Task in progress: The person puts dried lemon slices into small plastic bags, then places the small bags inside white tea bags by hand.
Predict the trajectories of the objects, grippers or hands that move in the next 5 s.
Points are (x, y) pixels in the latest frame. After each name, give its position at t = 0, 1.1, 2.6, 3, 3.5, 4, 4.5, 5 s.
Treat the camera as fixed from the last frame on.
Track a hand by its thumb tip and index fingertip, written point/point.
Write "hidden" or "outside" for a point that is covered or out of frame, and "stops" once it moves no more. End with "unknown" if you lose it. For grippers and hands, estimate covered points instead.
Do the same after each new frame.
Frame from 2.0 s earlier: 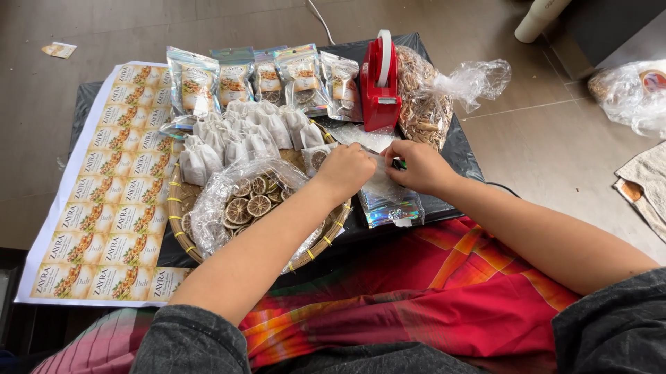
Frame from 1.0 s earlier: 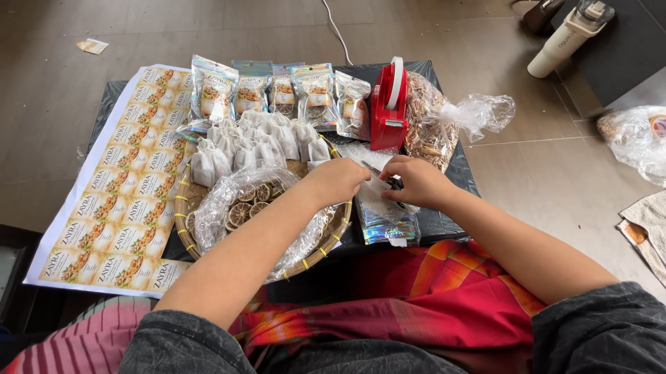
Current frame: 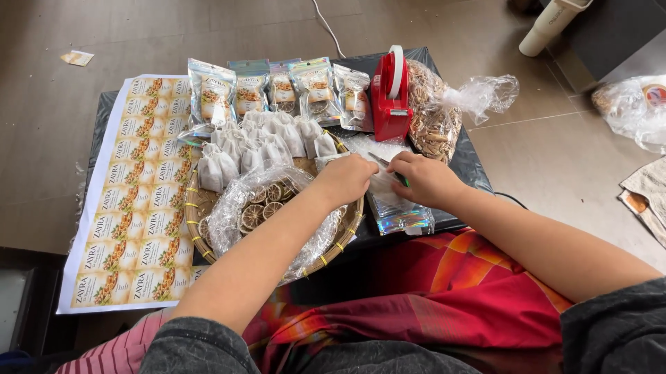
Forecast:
green-handled scissors: (392, 170) (401, 176) (407, 162) hidden hidden hidden hidden hidden
small frosted dotted plastic bag: (381, 187) (395, 184) (395, 184) (395, 184) (394, 179) (372, 158) (359, 157) (323, 132)
left hand: (365, 178)/(370, 179) (372, 172)/(376, 172) (373, 182)/(384, 179) (373, 184)/(384, 179) (369, 177)/(377, 177) (355, 166)/(337, 138) (345, 167)/(333, 143) (319, 145)/(305, 115)
right hand: (393, 187)/(394, 173) (395, 187)/(396, 173) (407, 172)/(397, 164) (403, 161)/(399, 159) (406, 165)/(401, 161) (392, 180)/(397, 161) (389, 185)/(394, 163) (391, 186)/(394, 163)

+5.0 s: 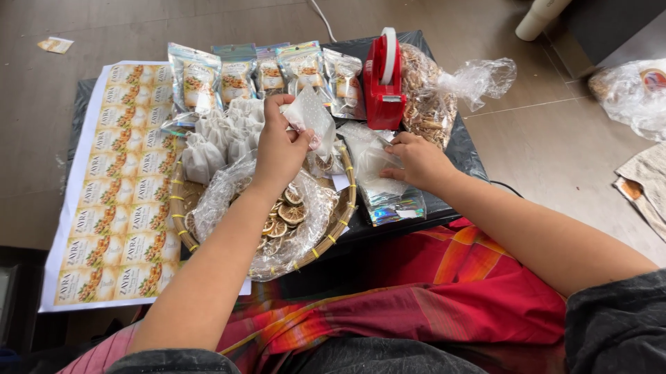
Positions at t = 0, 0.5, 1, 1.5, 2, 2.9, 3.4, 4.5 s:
small frosted dotted plastic bag: (310, 118) (285, 101) (264, 105) (243, 127) (239, 140) (259, 182) (279, 185) (258, 187)
left hand: (307, 132)/(291, 101) (278, 120)/(274, 108) (260, 121)/(256, 109) (235, 142)/(234, 131) (233, 152)/(233, 141) (255, 193)/(253, 184) (279, 196)/(273, 188) (252, 192)/(248, 187)
right hand: (383, 175)/(387, 151) (393, 179)/(389, 148) (428, 167)/(395, 143) (441, 175)/(394, 142) (405, 157)/(377, 136) (310, 201)/(306, 183) (322, 200)/(319, 183) (284, 181)/(289, 170)

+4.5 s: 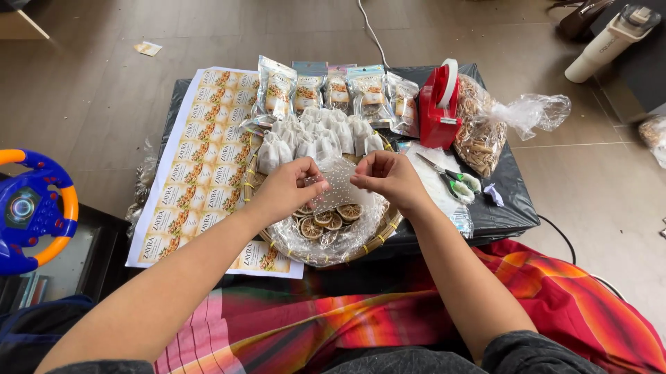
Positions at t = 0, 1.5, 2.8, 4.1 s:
small frosted dotted plastic bag: (335, 183) (328, 183) (326, 193) (318, 200)
left hand: (325, 187)/(321, 183) (322, 199)/(316, 149) (331, 218)/(320, 178) (322, 222)/(313, 182)
right hand: (352, 182)/(356, 174) (350, 173)/(349, 176) (338, 196)/(321, 196) (330, 202)/(316, 198)

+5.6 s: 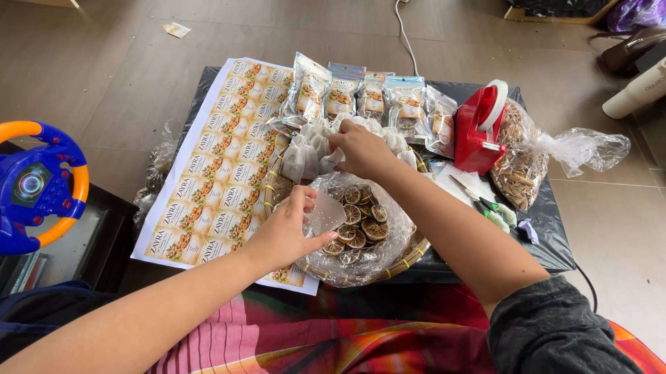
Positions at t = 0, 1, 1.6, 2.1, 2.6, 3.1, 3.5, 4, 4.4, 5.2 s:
small frosted dotted plastic bag: (326, 213) (344, 220) (346, 221) (347, 222) (343, 225) (350, 223) stops
white tea bag: (333, 158) (367, 206) (351, 218) (348, 221) (343, 226) stops
left hand: (333, 238)/(312, 198) (347, 246)/(329, 208) (350, 244)/(333, 207) (352, 244)/(336, 205) (354, 244)/(335, 211) (349, 251)/(348, 222) (346, 244)/(345, 219) (348, 246)/(347, 216) (348, 241)/(346, 217) (351, 243)/(348, 222)
right hand: (339, 169)/(333, 155) (380, 206)/(381, 192) (363, 214)/(356, 202) (365, 217)/(369, 191) (354, 231)/(356, 223) (363, 216)/(364, 209) (364, 226)/(364, 190) (362, 222)/(363, 195) (360, 221)/(363, 194) (353, 230)/(360, 209)

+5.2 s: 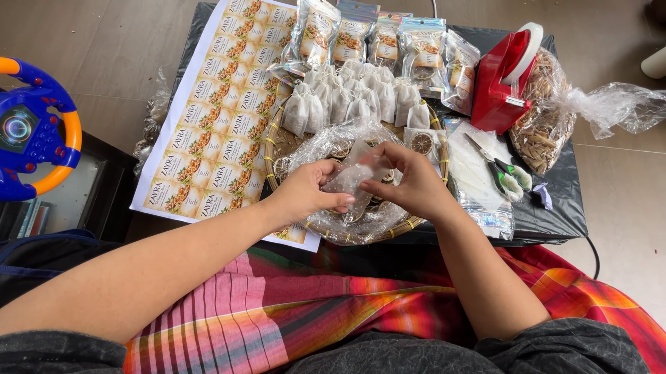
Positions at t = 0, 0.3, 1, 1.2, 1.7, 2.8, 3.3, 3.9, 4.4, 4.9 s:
small frosted dotted plastic bag: (354, 178) (354, 179) (354, 177) (355, 177) (355, 175) (357, 179) (348, 169) (324, 141) (325, 145) (328, 148)
white tea bag: (349, 183) (350, 183) (350, 181) (351, 182) (352, 180) (355, 184) (345, 174) (325, 148) (325, 152) (327, 154)
dried lemon slice: hidden hidden hidden hidden hidden hidden hidden (356, 171) (362, 152) (361, 153)
left hand: (354, 200)/(352, 178) (352, 188)/(353, 179) (351, 185)/(351, 180) (354, 189)/(354, 180) (351, 189)/(355, 182) (356, 202)/(360, 185) (348, 189)/(347, 171) (330, 160)/(326, 146) (331, 164)/(325, 147) (332, 168)/(328, 151)
right hand: (357, 185)/(366, 164) (358, 182)/(363, 160) (358, 173)/(362, 155) (362, 170)/(365, 154) (364, 184)/(365, 167) (364, 173)/(362, 180) (373, 166)/(366, 130) (357, 189)/(348, 168) (380, 161)/(374, 162) (365, 166)/(360, 163)

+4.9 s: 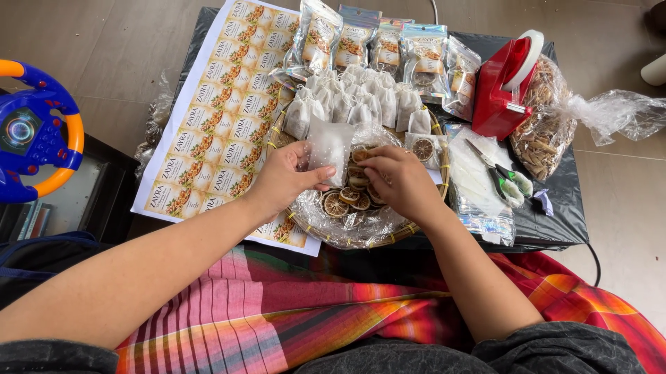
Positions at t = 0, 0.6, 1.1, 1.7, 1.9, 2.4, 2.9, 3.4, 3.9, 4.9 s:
small frosted dotted plastic bag: (330, 152) (332, 157) (351, 187) (352, 191) stops
white tea bag: (329, 158) (332, 163) (347, 194) (348, 203) stops
dried lemon slice: (362, 157) (370, 164) (364, 163) (354, 184) (352, 188) (354, 188) (352, 194) (349, 198) stops
left hand: (334, 172)/(329, 155) (337, 177)/(332, 157) (350, 209)/(350, 189) (353, 211)/(352, 193) (352, 213)/(351, 193) (344, 219)/(347, 189) (346, 218)/(352, 186) (346, 216)/(349, 179) (349, 211)/(351, 184) (348, 205)/(352, 186)
right hand: (366, 170)/(362, 167) (386, 154)/(378, 154) (379, 160)/(382, 152) (368, 180)/(365, 170) (370, 181)/(364, 175) (356, 188)/(360, 175) (361, 191)/(360, 181) (362, 197)/(361, 188) stops

